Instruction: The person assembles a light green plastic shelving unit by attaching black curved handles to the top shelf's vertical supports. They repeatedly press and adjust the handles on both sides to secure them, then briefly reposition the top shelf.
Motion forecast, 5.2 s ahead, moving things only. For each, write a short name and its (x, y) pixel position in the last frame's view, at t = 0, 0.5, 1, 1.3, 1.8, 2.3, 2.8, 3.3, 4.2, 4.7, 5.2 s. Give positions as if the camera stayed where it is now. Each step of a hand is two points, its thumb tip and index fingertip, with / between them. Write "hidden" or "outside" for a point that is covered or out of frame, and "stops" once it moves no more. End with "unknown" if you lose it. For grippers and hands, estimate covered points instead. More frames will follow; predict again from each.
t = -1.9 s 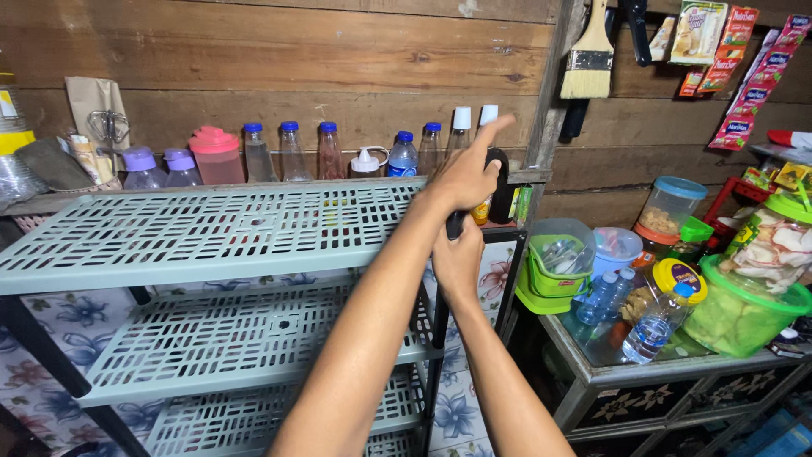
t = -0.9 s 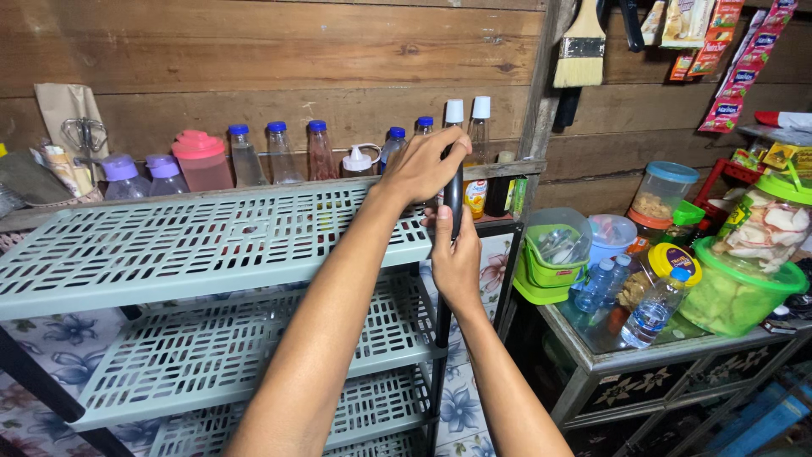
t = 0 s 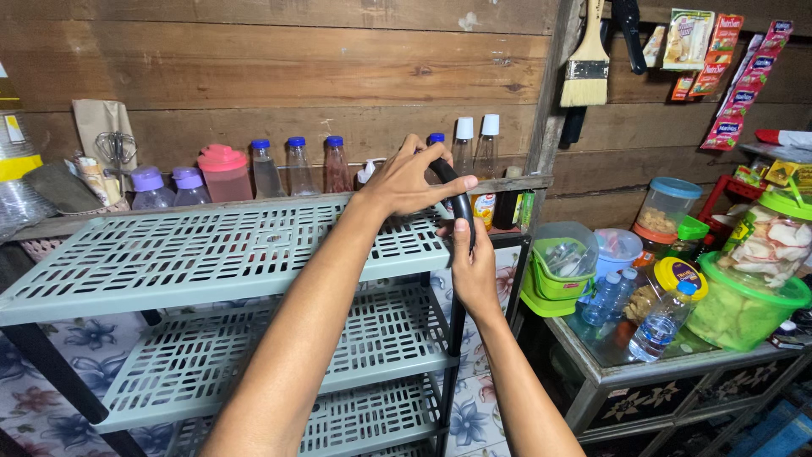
black curved handle: (443, 169) (427, 170) (411, 172) (407, 176) (399, 183) (395, 182) (390, 194) (417, 209) (529, 243) (529, 233) (525, 229)
left hand: (470, 187)/(447, 168) (443, 195)/(424, 164) (422, 190)/(393, 167) (418, 191)/(386, 166) (384, 196)/(372, 172) (344, 226)/(350, 190) (333, 259)/(338, 209) (381, 331)/(393, 261) (584, 341)/(581, 257) (551, 294)/(573, 184) (521, 252)/(532, 193)
right hand: (460, 222)/(447, 229) (459, 222)/(445, 226) (458, 224)/(449, 220) (458, 225)/(458, 207) (449, 232)/(454, 217) (450, 233)/(460, 230) (452, 234)/(457, 229) (450, 233)/(457, 231) (508, 262)/(476, 232) (443, 250)/(450, 220) (456, 237)/(458, 215)

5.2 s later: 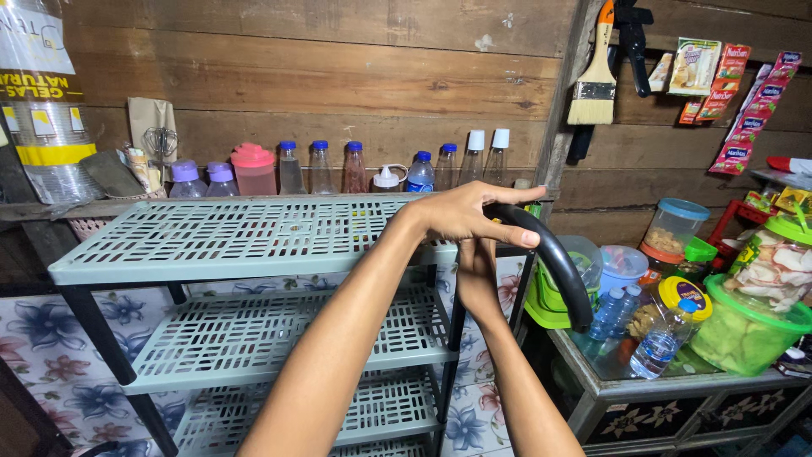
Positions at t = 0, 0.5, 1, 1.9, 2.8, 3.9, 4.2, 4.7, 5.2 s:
black curved handle: (533, 228) (549, 213) (549, 203) (536, 181) (491, 176) (463, 172) (459, 164) stops
left hand: (527, 245)/(541, 196) (560, 237)/(544, 217) (575, 227)/(541, 211) (551, 189)/(523, 189) (504, 170)/(502, 183) (460, 161)/(470, 186) (417, 190)/(414, 169) (433, 191)/(433, 174) (434, 188)/(434, 174)
right hand: (469, 234)/(471, 216) (462, 245)/(461, 227) (464, 241)/(462, 223) (453, 232)/(454, 239) (471, 213)/(462, 231) (477, 210)/(461, 233) (477, 210)/(460, 232) (479, 207)/(456, 227) (487, 212)/(460, 217)

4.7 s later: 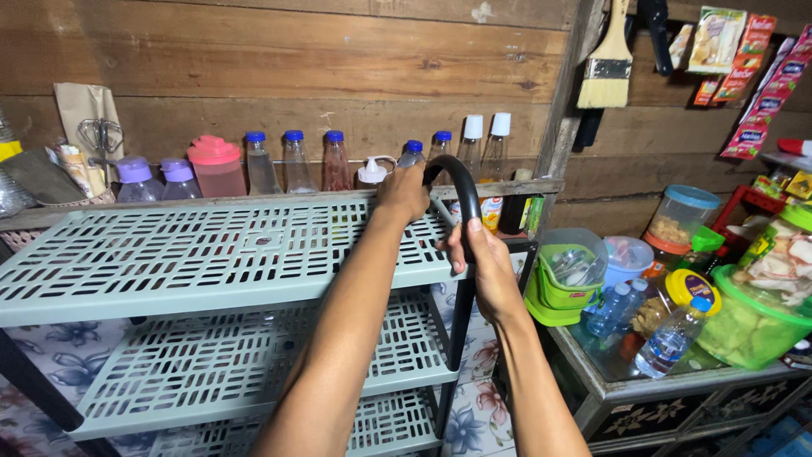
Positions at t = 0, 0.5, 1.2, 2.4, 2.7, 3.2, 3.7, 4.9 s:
black curved handle: (454, 166) (456, 161) (466, 162) (441, 162) (347, 176) (7, 328) outside outside
left hand: (421, 192)/(421, 172) (423, 188)/(423, 172) (452, 157)/(452, 160) (396, 255)/(382, 206) (303, 308)/(281, 250) outside outside outside
right hand: (476, 219)/(448, 241) (486, 224)/(454, 228) (488, 221)/(456, 224) (536, 203)/(527, 171) (451, 224)/(454, 181) (177, 341)/(181, 278) outside outside/(99, 449)

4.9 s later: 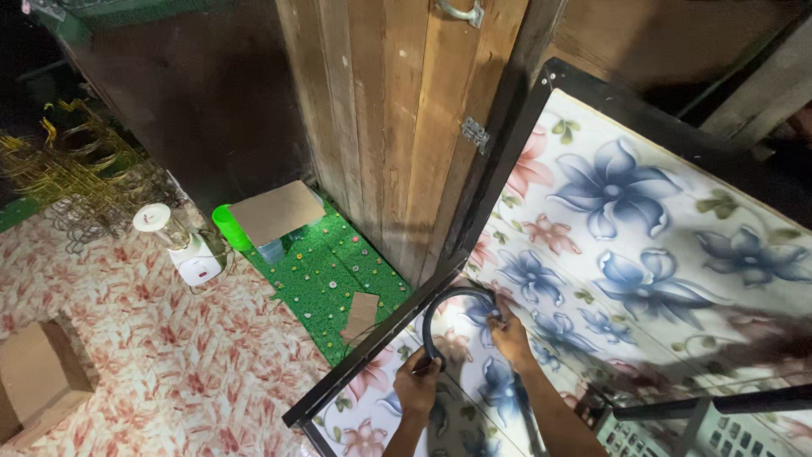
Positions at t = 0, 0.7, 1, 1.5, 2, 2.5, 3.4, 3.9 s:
black curved handle: (449, 293) (451, 288) (437, 308) stops
left hand: (437, 361)/(428, 346) (436, 346)/(429, 342) (448, 379)/(438, 365) outside/(741, 448) unknown
right hand: (490, 321)/(496, 295) (480, 331)/(483, 304) (483, 371)/(485, 340) outside unknown

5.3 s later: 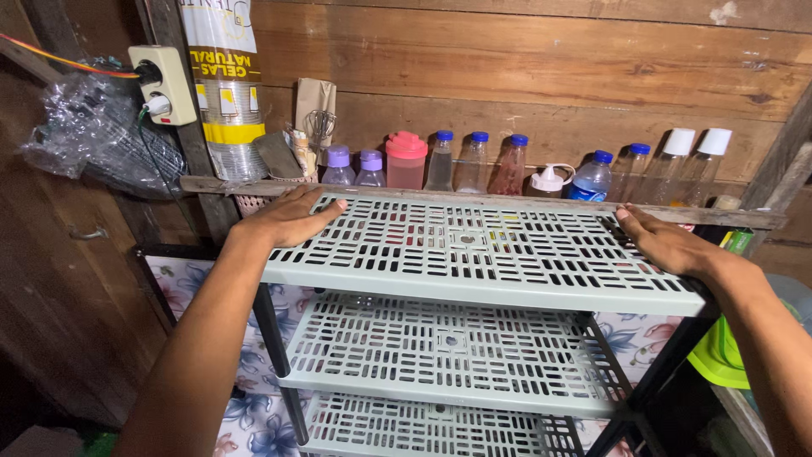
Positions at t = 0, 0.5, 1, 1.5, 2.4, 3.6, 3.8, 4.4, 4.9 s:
left hand: (344, 204)/(318, 184) (381, 214)/(344, 188) (435, 220)/(413, 194) (455, 233)/(453, 206) (307, 285)/(295, 244) (286, 277)/(286, 272) (282, 275)/(284, 268) (280, 269)/(289, 289) (280, 266)/(286, 296)
right hand: (621, 215)/(631, 205) (595, 221)/(611, 204) (490, 222)/(504, 198) (459, 225)/(466, 202) (448, 231)/(462, 206) (290, 285)/(296, 241) (289, 283)/(298, 241) (332, 272)/(297, 236) (337, 267)/(303, 236)

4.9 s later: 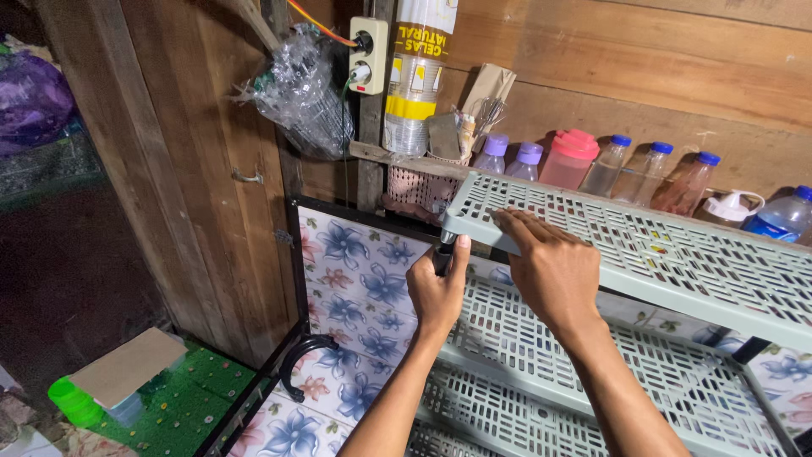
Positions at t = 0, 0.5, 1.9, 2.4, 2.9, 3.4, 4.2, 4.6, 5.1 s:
light green slotted shelf panel: (657, 246) (655, 248) (657, 254) (651, 251) (651, 251) (651, 251) (654, 248) (646, 246) (641, 244)
left hand: (465, 238)/(456, 268) (462, 242)/(456, 266) (449, 237)/(453, 253) (445, 235)/(449, 262) (445, 236)/(444, 266) (468, 238)/(436, 218) outside outside outside
right hand: (526, 252)/(501, 215) (520, 251)/(495, 218) (556, 285)/(573, 246) (736, 333)/(750, 298) outside outside outside outside outside

